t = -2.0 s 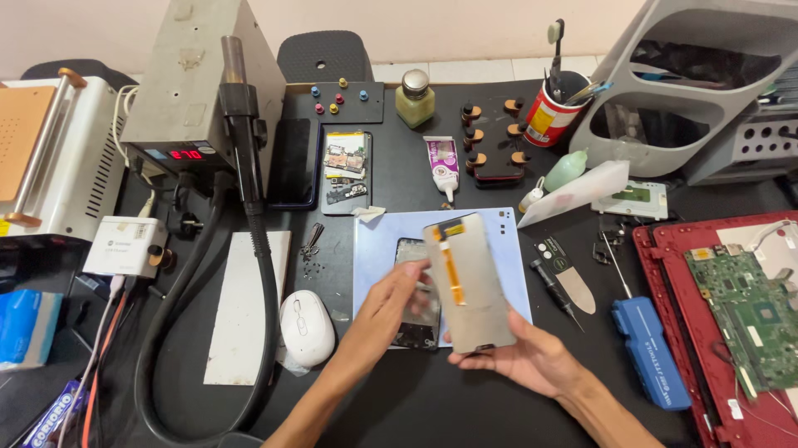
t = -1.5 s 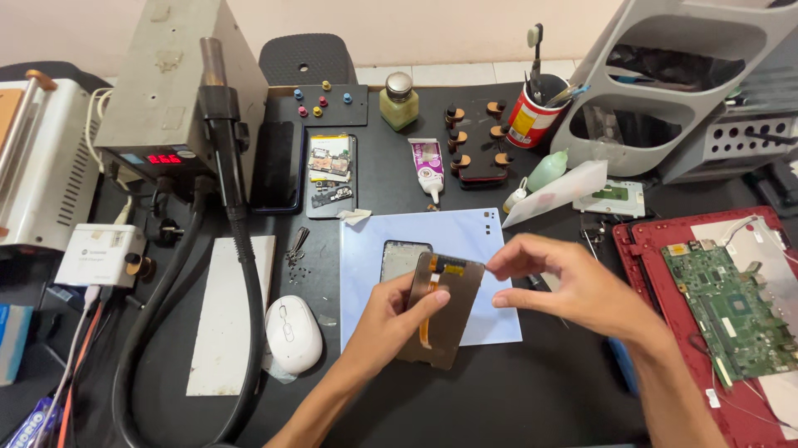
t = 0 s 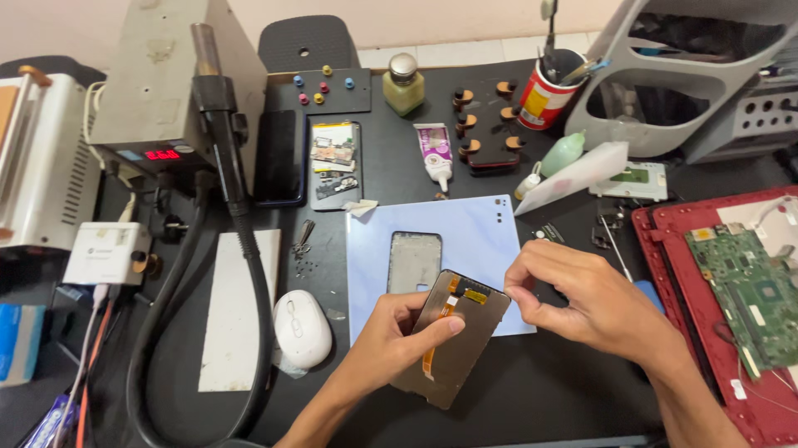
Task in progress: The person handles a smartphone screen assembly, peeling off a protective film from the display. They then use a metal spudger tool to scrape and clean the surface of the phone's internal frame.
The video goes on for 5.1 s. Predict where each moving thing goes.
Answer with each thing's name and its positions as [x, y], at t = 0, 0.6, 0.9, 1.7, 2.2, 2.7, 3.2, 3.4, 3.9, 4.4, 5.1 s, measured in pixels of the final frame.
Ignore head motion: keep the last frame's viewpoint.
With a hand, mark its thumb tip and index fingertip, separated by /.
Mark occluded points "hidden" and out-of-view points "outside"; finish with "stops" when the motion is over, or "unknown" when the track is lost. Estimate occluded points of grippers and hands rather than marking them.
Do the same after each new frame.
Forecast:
smartphone screen assembly with orange flex cable: [449, 337] [455, 339] [457, 336] [447, 334] [450, 320] [451, 320] [454, 328] [454, 327] [453, 326] [452, 339] [446, 331]
left hand: [458, 323]/[464, 321] [460, 324]/[469, 321] [454, 319]/[460, 320] [441, 305]/[457, 299] [448, 302]/[458, 294] [452, 307]/[461, 292] [454, 311]/[464, 303] [456, 312]/[464, 302] [457, 309]/[463, 301] [447, 311]/[459, 304] [439, 303]/[453, 298]
right hand: [520, 305]/[525, 291] [558, 234]/[571, 240] [534, 233]/[533, 228] [532, 258]/[538, 239] [477, 289]/[477, 288] [488, 288]/[490, 287] [487, 296]/[496, 297] [488, 299]/[501, 292] [490, 292]/[510, 283] [535, 228]/[551, 236] [524, 244]/[523, 235]

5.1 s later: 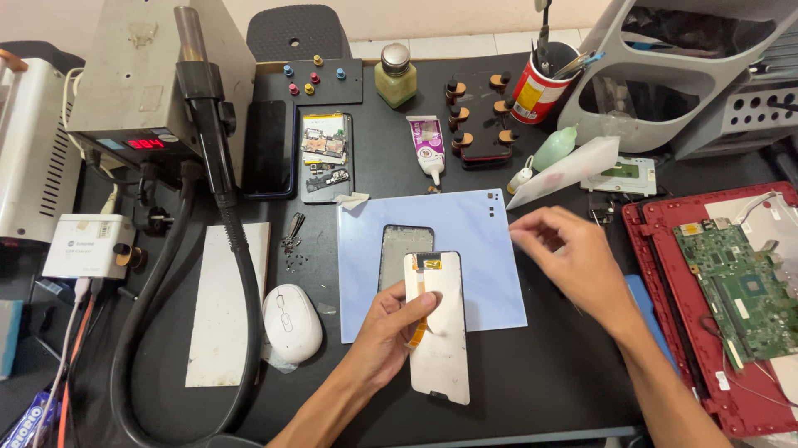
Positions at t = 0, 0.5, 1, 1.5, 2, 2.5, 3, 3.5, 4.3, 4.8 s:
smartphone screen assembly with orange flex cable: [438, 326] [435, 312] [435, 302] [430, 298] [432, 303] [433, 303] [430, 299] [440, 308] [443, 313] [438, 304]
left hand: [431, 298]/[445, 292] [416, 286]/[434, 275] [421, 285]/[433, 275] [423, 287]/[432, 277] [426, 292]/[433, 280] [434, 294]/[438, 282] [423, 283]/[429, 272] [419, 287]/[428, 275] [423, 289]/[436, 276] [421, 289]/[430, 265]
right hand: [517, 237]/[515, 228] [475, 305]/[467, 306] [464, 315]/[475, 314] [468, 306]/[467, 306] [468, 313]/[474, 313] [464, 315]/[476, 305] [465, 306]/[481, 295] [472, 303]/[479, 308] [505, 282]/[503, 288] [525, 233]/[534, 232]

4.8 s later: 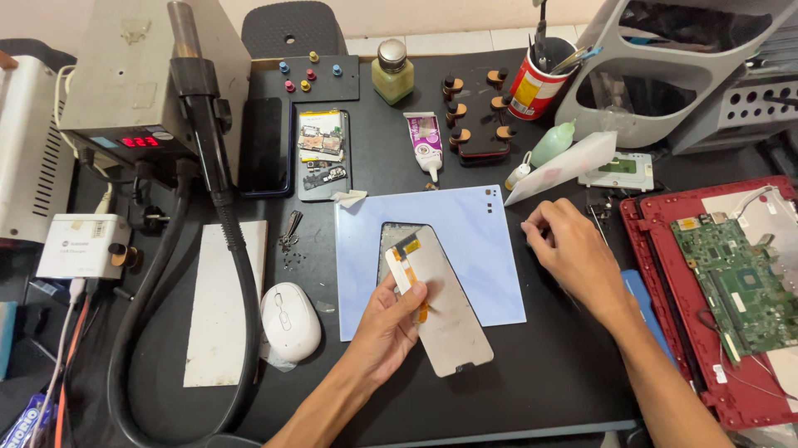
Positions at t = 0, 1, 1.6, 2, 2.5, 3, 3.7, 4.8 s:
smartphone screen assembly with orange flex cable: [438, 301] [457, 327] [466, 340] [465, 328] [465, 322] [467, 332] [484, 344] [473, 333]
left hand: [420, 286]/[429, 262] [448, 332]/[453, 292] [462, 352]/[469, 326] [458, 343]/[455, 332] [466, 338]/[472, 304] [469, 339]/[477, 303] [481, 351]/[485, 311] [474, 345]/[478, 302]
right hand: [524, 229]/[534, 228] [511, 279]/[500, 270] [516, 312]/[507, 299] [520, 317]/[517, 297] [514, 291]/[526, 277] [508, 285]/[518, 274] [511, 279]/[512, 276] [505, 282]/[523, 276]

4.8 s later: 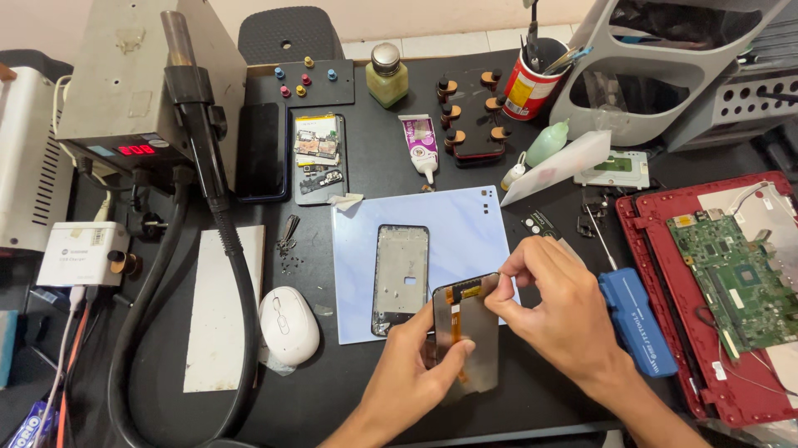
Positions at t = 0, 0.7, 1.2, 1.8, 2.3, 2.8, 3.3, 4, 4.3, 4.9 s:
smartphone screen assembly with orange flex cable: [468, 333] [484, 360] [480, 357] [459, 332] [453, 319] [456, 309] [465, 272] [454, 298] [455, 301] [442, 309]
left hand: [468, 345]/[472, 303] [480, 364]/[484, 319] [478, 362]/[483, 321] [463, 337]/[458, 303] [439, 335]/[461, 264] [428, 331]/[465, 266] [445, 291]/[478, 227] [451, 308]/[465, 250] [449, 312]/[467, 256] [438, 316]/[463, 259]
right hand: [498, 282]/[515, 276] [512, 283]/[518, 284] [552, 263]/[556, 270] [525, 226]/[530, 221] [520, 310]/[510, 295] [512, 314]/[515, 297] [504, 282]/[520, 266] [517, 270]/[527, 271] [519, 266]/[528, 276] [539, 250]/[548, 267]

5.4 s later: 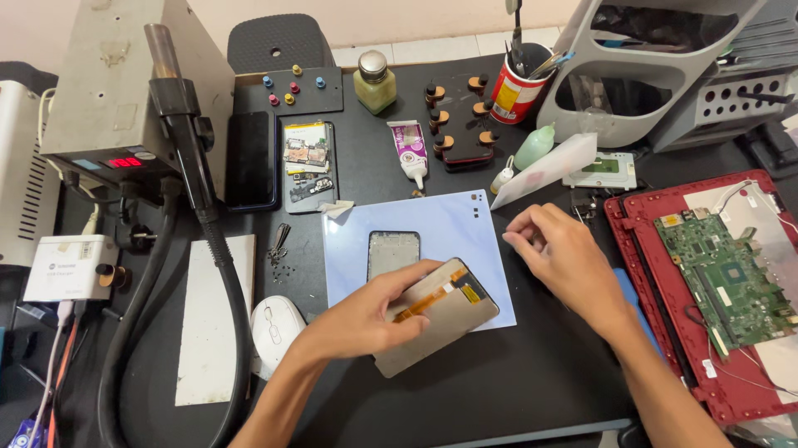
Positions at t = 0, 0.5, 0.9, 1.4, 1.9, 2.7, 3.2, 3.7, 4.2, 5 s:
smartphone screen assembly with orange flex cable: [431, 316] [446, 325] [454, 318] [454, 316] [457, 318] [456, 317] [456, 328] [458, 359] [447, 321] [452, 330]
left hand: [428, 325]/[452, 268] [418, 343]/[464, 290] [429, 345]/[455, 277] [430, 348]/[450, 277] [437, 348]/[457, 276] [435, 342]/[457, 277] [434, 347]/[479, 293] [434, 369]/[491, 332] [431, 335]/[465, 283] [433, 349]/[475, 297]
right hand: [508, 237]/[514, 232] [488, 300]/[482, 293] [482, 299]/[489, 285] [484, 295]/[477, 276] [475, 296]/[491, 287] [482, 294]/[489, 283] [492, 313]/[504, 298] [514, 323]/[518, 325] [516, 264]/[511, 251] [497, 306]/[489, 299]

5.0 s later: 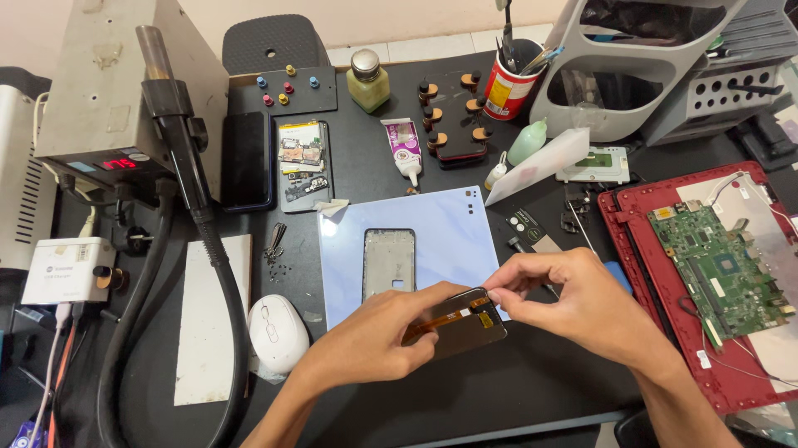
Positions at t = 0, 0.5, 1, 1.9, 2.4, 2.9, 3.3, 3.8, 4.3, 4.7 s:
smartphone screen assembly with orange flex cable: [451, 326] [451, 323] [452, 321] [469, 355] [460, 348] [448, 343] [459, 309] [483, 310] [487, 311] [472, 319]
left hand: [432, 345]/[474, 293] [429, 344]/[474, 288] [437, 345]/[478, 289] [458, 367]/[498, 319] [449, 361]/[490, 318] [441, 353]/[482, 306] [441, 329]/[473, 287] [463, 334]/[488, 290] [469, 345]/[493, 294] [471, 344]/[491, 302]
right hand: [496, 302]/[488, 295] [490, 312]/[499, 297] [490, 308]/[509, 294] [528, 296]/[531, 300] [533, 288]/[533, 292] [515, 249]/[527, 253] [500, 258]/[489, 247] [514, 303]/[501, 288] [512, 308]/[509, 298] [513, 309]/[498, 291]

